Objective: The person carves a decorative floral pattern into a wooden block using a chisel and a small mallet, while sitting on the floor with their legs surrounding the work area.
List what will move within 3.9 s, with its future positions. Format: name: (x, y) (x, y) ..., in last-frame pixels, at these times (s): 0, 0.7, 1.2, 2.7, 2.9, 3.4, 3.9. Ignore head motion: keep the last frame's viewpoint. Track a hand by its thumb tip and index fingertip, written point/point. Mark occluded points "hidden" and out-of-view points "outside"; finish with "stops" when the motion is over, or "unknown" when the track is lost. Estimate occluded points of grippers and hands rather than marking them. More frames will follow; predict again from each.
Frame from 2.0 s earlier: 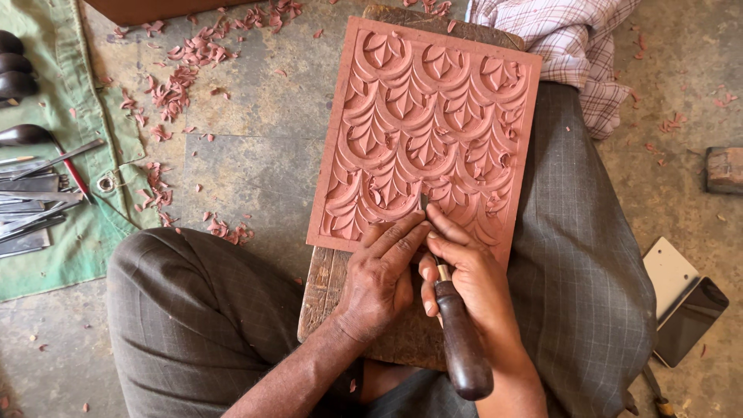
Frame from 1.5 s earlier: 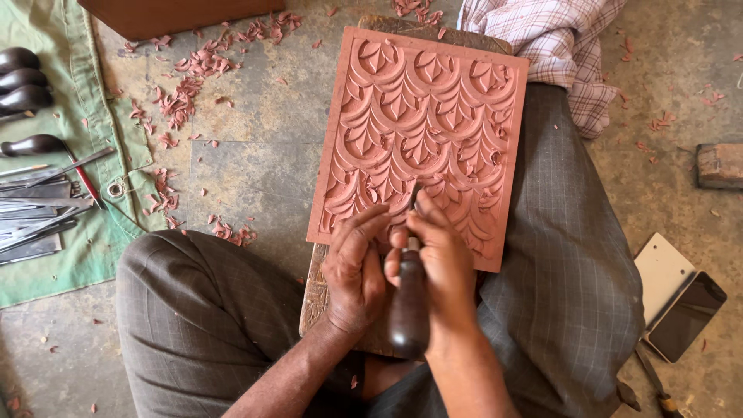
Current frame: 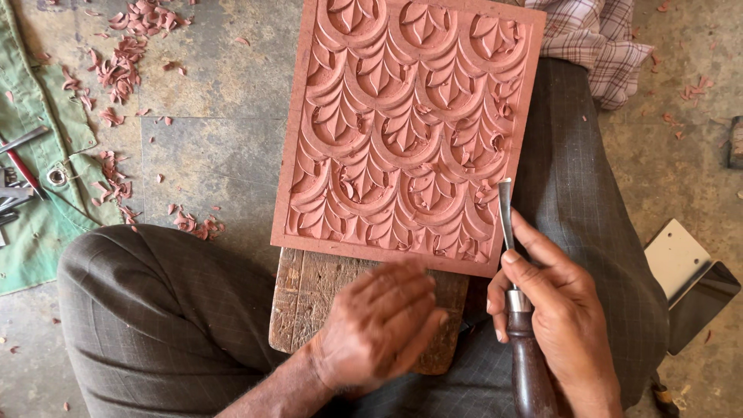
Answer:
bent chisel with silver ferrule: (519, 313) (529, 308) (533, 311) (485, 312) (479, 310) (483, 305) (480, 302)
left hand: (443, 315)/(437, 297) (460, 345)/(451, 338) (478, 266)/(430, 173) (447, 285)/(473, 233) (452, 289)/(470, 227) (446, 286)/(468, 229) (449, 282)/(467, 226)
right hand: (513, 260)/(508, 215) (528, 254)/(527, 210) (532, 258)/(535, 216) (486, 266)/(481, 212) (487, 266)/(476, 208) (487, 263)/(471, 214) (483, 261)/(468, 211)

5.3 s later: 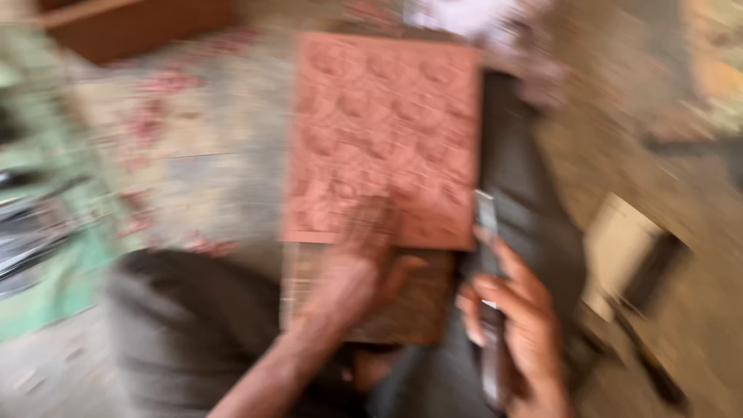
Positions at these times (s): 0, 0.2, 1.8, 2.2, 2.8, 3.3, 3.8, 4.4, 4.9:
bent chisel with silver ferrule: (491, 311) (513, 308) hidden hidden (570, 264) stops
straight chisel with brass ferrule: hidden hidden hidden hidden hidden hidden (586, 288) (411, 127) (418, 145)
green tool cloth with chisels: (46, 197) hidden outside (14, 231) stops
left hand: (416, 259)/(388, 199) (415, 275)/(393, 210) (151, 265)/(148, 254) (235, 233)/(236, 224) (231, 243)/(229, 236) (67, 285)/(51, 281) (326, 209)/(348, 180) (387, 164)/(385, 160) (378, 162)/(394, 155)
right hand: (485, 276)/(478, 228) (505, 312)/(511, 257) unknown

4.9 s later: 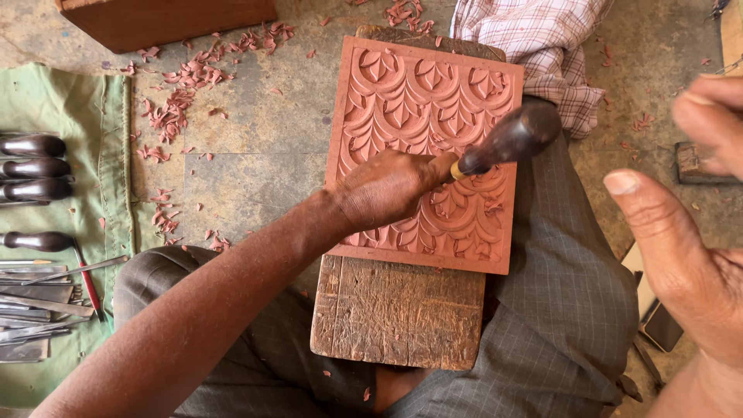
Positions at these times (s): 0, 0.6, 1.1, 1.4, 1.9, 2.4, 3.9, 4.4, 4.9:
straight chisel with brass ferrule: (470, 163) (457, 191) (469, 353) (484, 398) (566, 390) (575, 394) (607, 394) (619, 394) (724, 375)
wooden scrub brush: (602, 341) (602, 341) (602, 341) (602, 341) (602, 341) (602, 341) (602, 341) (588, 331) (661, 322)
left hand: (425, 178)/(444, 171) (417, 182)/(445, 170) (414, 323)/(420, 308) (423, 365)/(426, 347) (447, 288)/(428, 211) (447, 311)/(426, 230) (312, 301)/(312, 294) (328, 305)/(315, 286) unknown

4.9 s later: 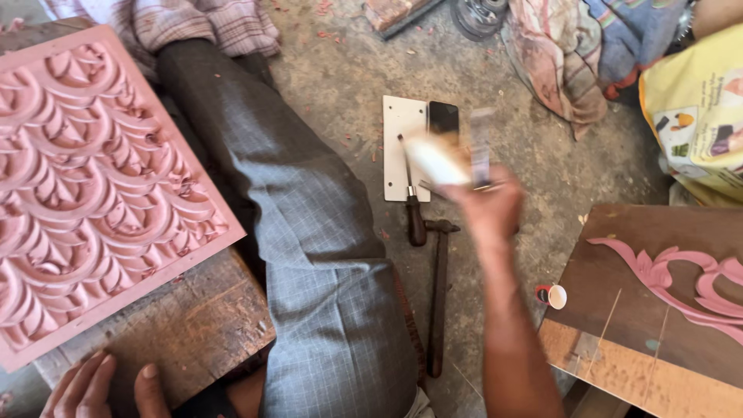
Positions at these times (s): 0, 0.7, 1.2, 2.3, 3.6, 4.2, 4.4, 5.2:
worn wooden work stool: (168, 331) (168, 331) (168, 331) (168, 331) (105, 394) (69, 401) stops
bent chisel with silver ferrule: (411, 195) (411, 195) (411, 195) (359, 229) outside (202, 360) outside outside
straight chisel with brass ferrule: (482, 174) (458, 255) (485, 273) hidden hidden hidden hidden hidden
wooden scrub brush: (437, 160) (486, 160) stops
small dark hammer: (438, 293) (438, 293) (465, 280) (308, 336) stops
right hand: (444, 188)/(466, 174) (431, 262)/(448, 256) (478, 250)/(482, 240) (412, 217)/(418, 205) (296, 270)/(278, 251) (364, 242)/(346, 225) (336, 264)/(305, 254) (256, 290)/(242, 277)

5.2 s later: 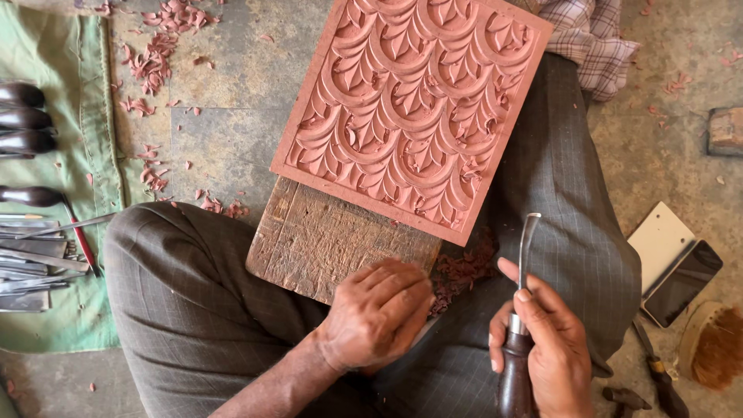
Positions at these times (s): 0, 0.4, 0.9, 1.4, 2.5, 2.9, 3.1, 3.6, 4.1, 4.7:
pink carved wooden block: (412, 104) (417, 102) (403, 92) stops
bent chisel with silver ferrule: (519, 325) (521, 323) (530, 290) (556, 267) (532, 262) (555, 260) (555, 255) (513, 269) (533, 264) (545, 258)
left hand: (429, 302)/(427, 276) (440, 270)/(433, 215) (468, 275)/(485, 222) (468, 268)/(483, 221) (461, 271)/(482, 223) (459, 267)/(480, 216) (458, 265)/(478, 216) (456, 266)/(468, 220) (454, 268)/(472, 217) (452, 266)/(468, 214)
right hand: (524, 294)/(500, 267) (522, 291)/(503, 262) (507, 269)/(493, 227) (522, 251)/(497, 218) (514, 249)/(490, 211) (519, 250)/(494, 219) (517, 244)/(487, 218) (493, 244)/(469, 206) (513, 253)/(484, 219) (515, 241)/(476, 215)

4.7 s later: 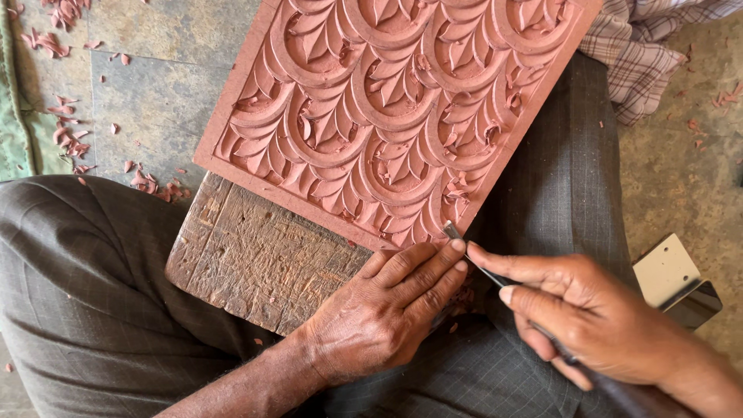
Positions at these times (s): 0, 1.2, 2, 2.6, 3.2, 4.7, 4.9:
bent chisel with silver ferrule: (546, 331) (546, 327) (475, 287) (557, 332) (509, 340) (465, 339) (435, 337)
left hand: (429, 317)/(461, 260) (424, 312)/(457, 254) (415, 301)/(435, 259) (422, 324)/(459, 256) (419, 310)/(450, 252) (413, 300)/(437, 247) (420, 298)/(424, 243)
right hand: (511, 296)/(470, 251) (506, 289)/(465, 247) (473, 259)/(474, 194) (512, 289)/(466, 243) (483, 304)/(460, 257) (449, 297)/(439, 245) (432, 288)/(435, 227)

